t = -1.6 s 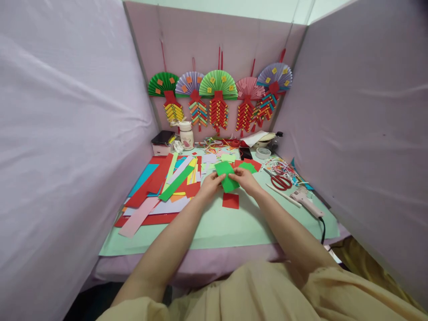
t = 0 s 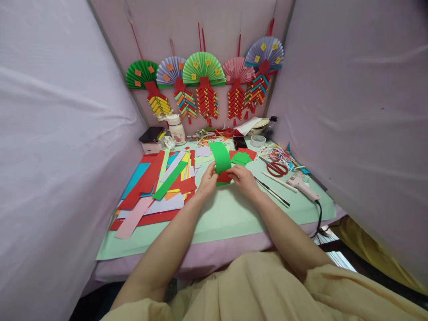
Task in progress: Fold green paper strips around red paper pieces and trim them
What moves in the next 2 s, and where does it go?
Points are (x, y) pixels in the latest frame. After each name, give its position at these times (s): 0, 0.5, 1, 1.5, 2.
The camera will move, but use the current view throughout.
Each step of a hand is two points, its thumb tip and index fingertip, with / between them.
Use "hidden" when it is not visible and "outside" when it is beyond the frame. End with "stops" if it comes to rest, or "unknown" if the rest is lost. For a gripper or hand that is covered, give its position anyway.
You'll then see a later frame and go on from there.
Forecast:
left hand: (219, 175)/(221, 162) (226, 177)/(225, 166) (222, 179)/(224, 165) (222, 176)/(223, 162) (222, 180)/(221, 174)

